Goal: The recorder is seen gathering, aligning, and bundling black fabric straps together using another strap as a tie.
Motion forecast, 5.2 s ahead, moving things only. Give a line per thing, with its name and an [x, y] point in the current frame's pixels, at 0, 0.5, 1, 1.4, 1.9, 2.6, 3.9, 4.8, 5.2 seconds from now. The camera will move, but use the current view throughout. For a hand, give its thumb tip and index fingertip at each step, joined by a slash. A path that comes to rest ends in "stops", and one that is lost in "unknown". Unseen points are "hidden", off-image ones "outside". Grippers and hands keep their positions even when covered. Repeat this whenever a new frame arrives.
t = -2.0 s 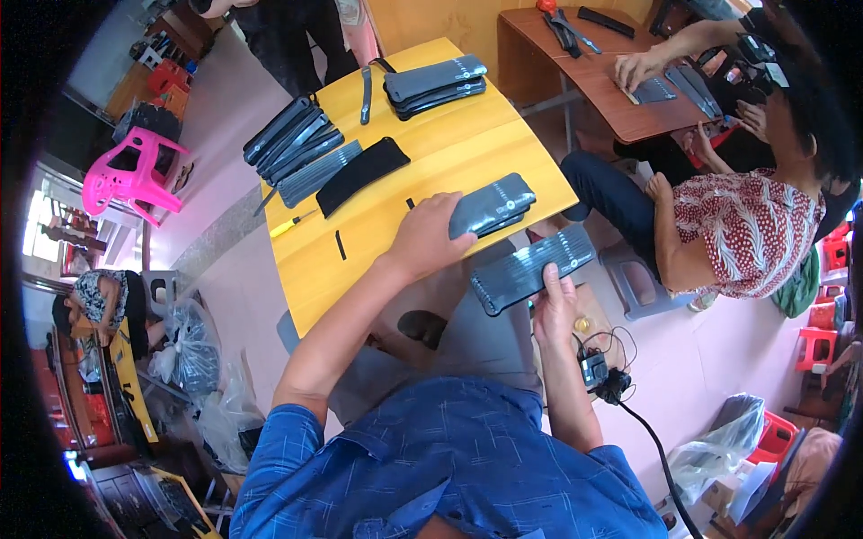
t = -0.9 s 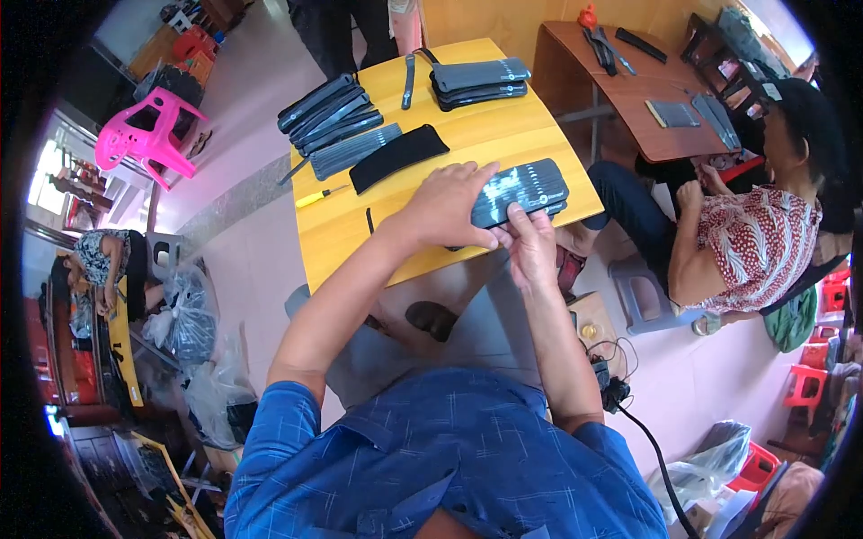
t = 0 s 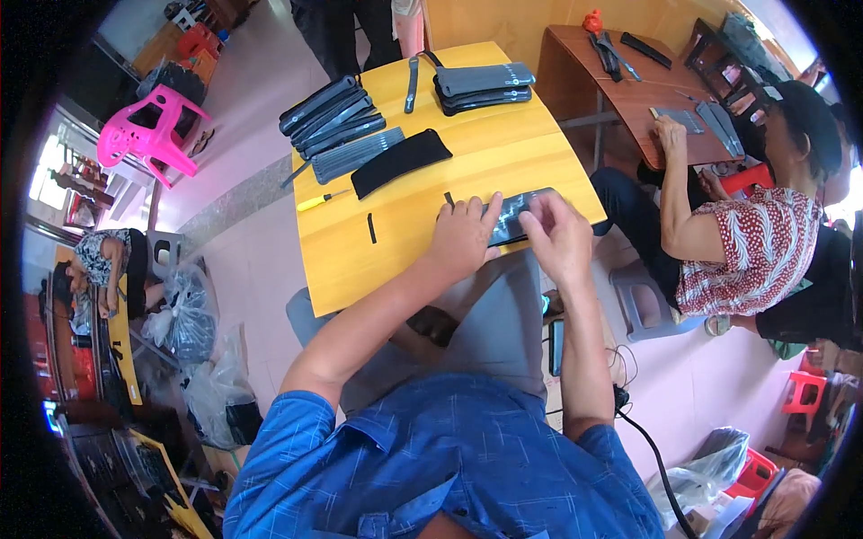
stack of wide grey fabric straps: [511, 230] [499, 233] [507, 238] [511, 220] [512, 225] [522, 244] [524, 227] stops
stack of wide grey fabric straps: [483, 86] [483, 86] [483, 86] [483, 86] [483, 86] [486, 96] [536, 181] stops
left hand: [495, 254]/[497, 196] [496, 231]/[471, 189] [502, 257]/[486, 225] [498, 238]/[491, 208] [508, 171]/[494, 152] [490, 101]/[472, 84] [520, 202]/[534, 152] [522, 195]/[526, 162] [526, 202]/[525, 166]
right hand: [527, 216]/[536, 215] [514, 238]/[503, 206] [524, 252]/[513, 217] [516, 233]/[517, 200] [531, 242]/[523, 212] [543, 256]/[532, 228] [542, 242]/[534, 207] [540, 237]/[534, 203] [544, 234]/[540, 196]

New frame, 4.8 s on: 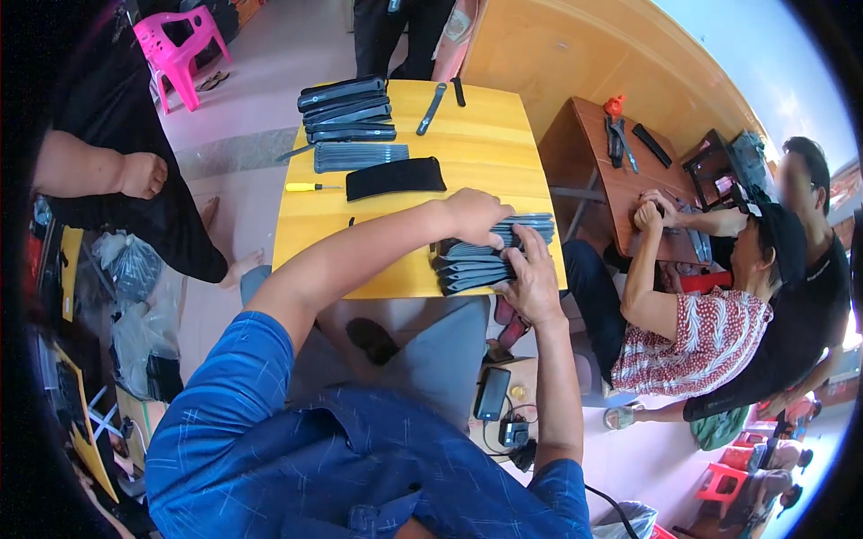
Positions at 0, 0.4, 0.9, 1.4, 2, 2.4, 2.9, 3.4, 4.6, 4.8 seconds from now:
stack of wide grey fabric straps: [485, 271] [488, 271] [506, 260] [493, 257] [492, 258] [494, 254] [505, 248] [502, 245] [493, 242] [493, 242]
stack of wide grey fabric straps: [510, 232] [508, 235] [508, 233] [498, 235] [496, 234] [498, 233] [510, 228] [512, 235] [506, 210] [506, 210]
left hand: [497, 244]/[510, 215] [499, 252]/[508, 219] [482, 284]/[502, 218] [465, 277]/[496, 213] [462, 276]/[494, 209] [465, 271]/[498, 205] [472, 263]/[501, 204] [494, 242]/[480, 236] [358, 153]/[357, 148] [297, 149]/[290, 144]
right hand: [502, 286]/[507, 254] [506, 284]/[514, 250] [506, 278]/[514, 216] [502, 275]/[510, 221] [496, 279]/[507, 213] [500, 277]/[509, 213] [520, 271]/[520, 214] [535, 253]/[519, 227] [494, 151]/[503, 115] [401, 127]/[402, 87]

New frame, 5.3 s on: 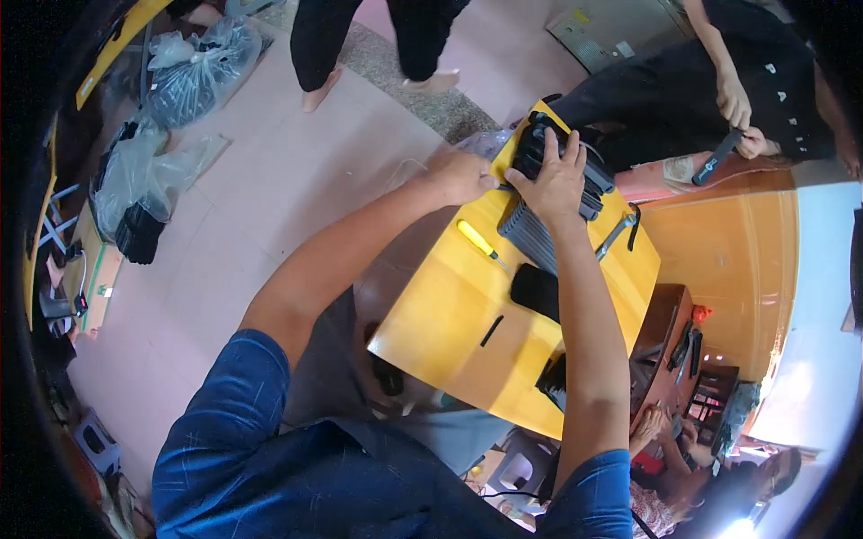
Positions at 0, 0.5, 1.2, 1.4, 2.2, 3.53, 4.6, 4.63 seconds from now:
pile of black and grey straps: [562, 164] [560, 160] [564, 159] [562, 155] [562, 150] [566, 153] [558, 145] [559, 143]
long thin grey tie strap: [503, 186] [509, 177] [520, 182] [523, 179] [563, 217] [592, 170] [609, 162] [609, 161]
ribbed grey panel with black back: [530, 236] [530, 236] [530, 236] [530, 236] [557, 250] [554, 245] stops
left hand: [495, 184]/[476, 180] [511, 180]/[492, 179] [519, 184]/[502, 194] [511, 178]/[495, 190] [538, 205]/[523, 187] [579, 188]/[566, 189] [599, 180]/[589, 193] [602, 181]/[592, 194]
right hand: [514, 173]/[555, 128] [522, 170]/[556, 133] [528, 169]/[524, 160] [536, 160]/[534, 155] [594, 156]/[590, 156] [569, 206]/[588, 176] [581, 195]/[599, 181] [574, 198]/[598, 180]

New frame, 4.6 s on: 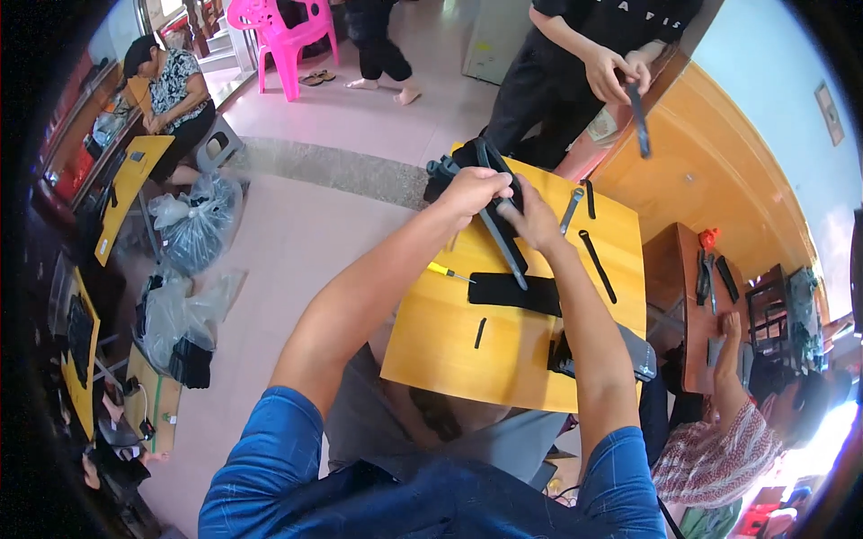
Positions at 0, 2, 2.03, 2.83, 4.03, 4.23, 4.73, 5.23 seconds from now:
pile of black and grey straps: [477, 167] [485, 182] [480, 182] [478, 176] [491, 189] [490, 185] [486, 189] [507, 189]
long thin grey tie strap: [488, 159] [481, 207] [478, 205] [470, 224] [468, 239] [466, 238] [459, 241] [476, 272]
ribbed grey panel with black back: [504, 243] [483, 255] [479, 255] [482, 284] [484, 298] [477, 303] [475, 308] [455, 328]
left hand: [508, 176]/[508, 190] [474, 196]/[468, 211] [474, 193]/[469, 208] [468, 244]/[448, 258] [463, 261]/[459, 275] [461, 271]/[453, 286] [458, 278]/[443, 287] [446, 336]/[429, 343]
right hand: [504, 202]/[519, 178] [493, 209]/[514, 169] [488, 212]/[511, 170] [494, 201]/[526, 180] [468, 222]/[445, 177] [465, 213]/[445, 176] [455, 209]/[445, 174] [475, 197]/[476, 181]

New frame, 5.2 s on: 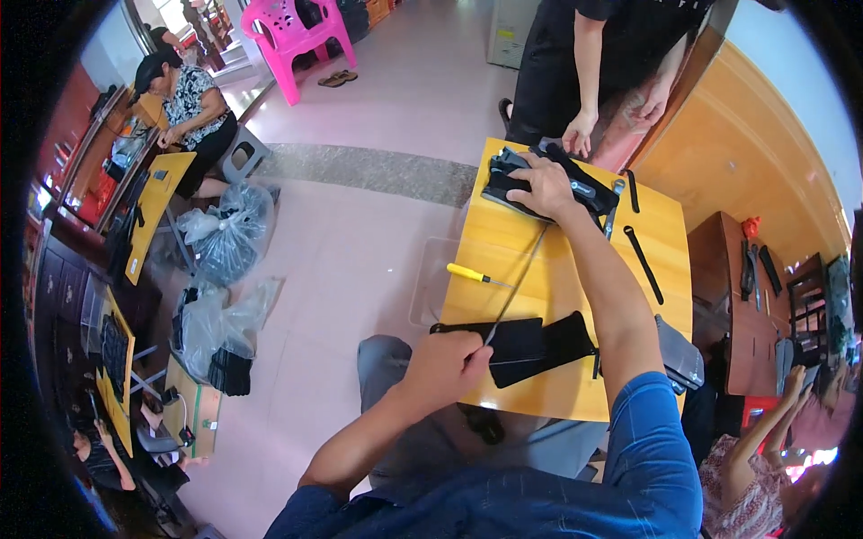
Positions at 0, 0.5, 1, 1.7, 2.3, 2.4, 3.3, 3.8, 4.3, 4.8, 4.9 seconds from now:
long thin grey tie strap: [518, 283] [508, 311] [509, 302] [530, 317] [540, 325] [533, 303] [536, 244] [544, 355] [598, 380] [464, 370] [473, 366]
ribbed grey panel with black back: [496, 340] [475, 343] [478, 355] [478, 355] [478, 355] [467, 337] [445, 291] stops
left hand: [487, 352]/[469, 359] [447, 388]/[442, 390] [441, 366]/[444, 376] [494, 411]/[486, 411] [470, 413]/[455, 418] [452, 372]/[442, 372] [543, 243]/[587, 206] [529, 252]/[576, 203] [508, 404]/[523, 392] [436, 385]/[445, 389] [430, 373]/[443, 378]
right hand: [513, 196]/[513, 178] [510, 192]/[512, 174] [507, 198]/[507, 166] [539, 251]/[556, 241] [555, 229]/[550, 237] [557, 231]/[552, 238] [546, 240]/[539, 247] [581, 284]/[570, 288] [723, 311]/[712, 294] [520, 351]/[511, 323] [511, 343]/[510, 313]

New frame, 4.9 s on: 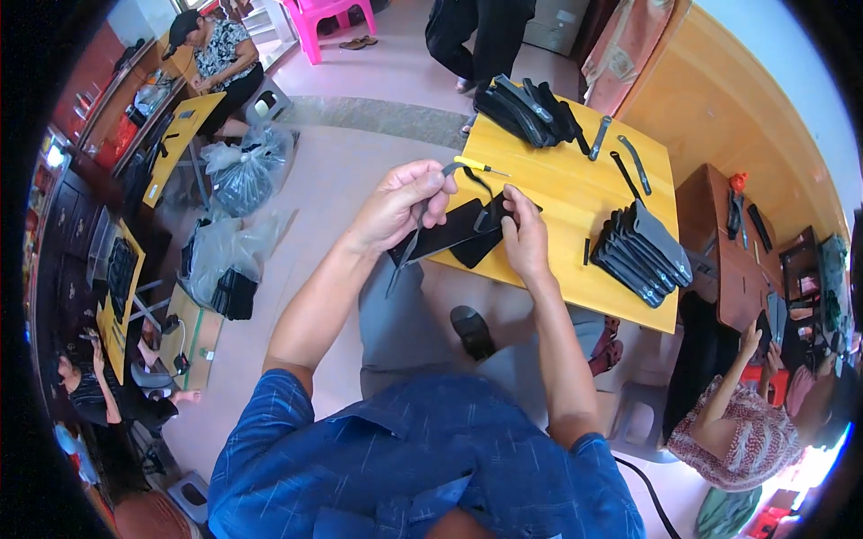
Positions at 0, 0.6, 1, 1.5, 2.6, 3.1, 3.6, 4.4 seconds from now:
long thin grey tie strap: [475, 177] [444, 171] [344, 168] [291, 224] [536, 306] [527, 256] [528, 239] [515, 296]
ribbed grey panel with black back: [440, 232] [456, 225] [472, 220] [485, 200] stops
black fabric panel: [487, 236] [513, 207] [529, 208] [536, 204] stops
left hand: [440, 176]/[450, 193] [402, 170]/[416, 185] [279, 197]/[289, 204] [281, 236]/[305, 237] [490, 312]/[485, 321] [480, 244]/[493, 259] [503, 248]/[523, 255] [503, 320]/[500, 333]
right hand: [509, 221]/[508, 189] [469, 243]/[466, 222] [474, 239]/[468, 220] [487, 219]/[489, 193] [614, 309]/[587, 303] [500, 317]/[494, 300] [494, 318]/[500, 311] [514, 314]/[508, 315]

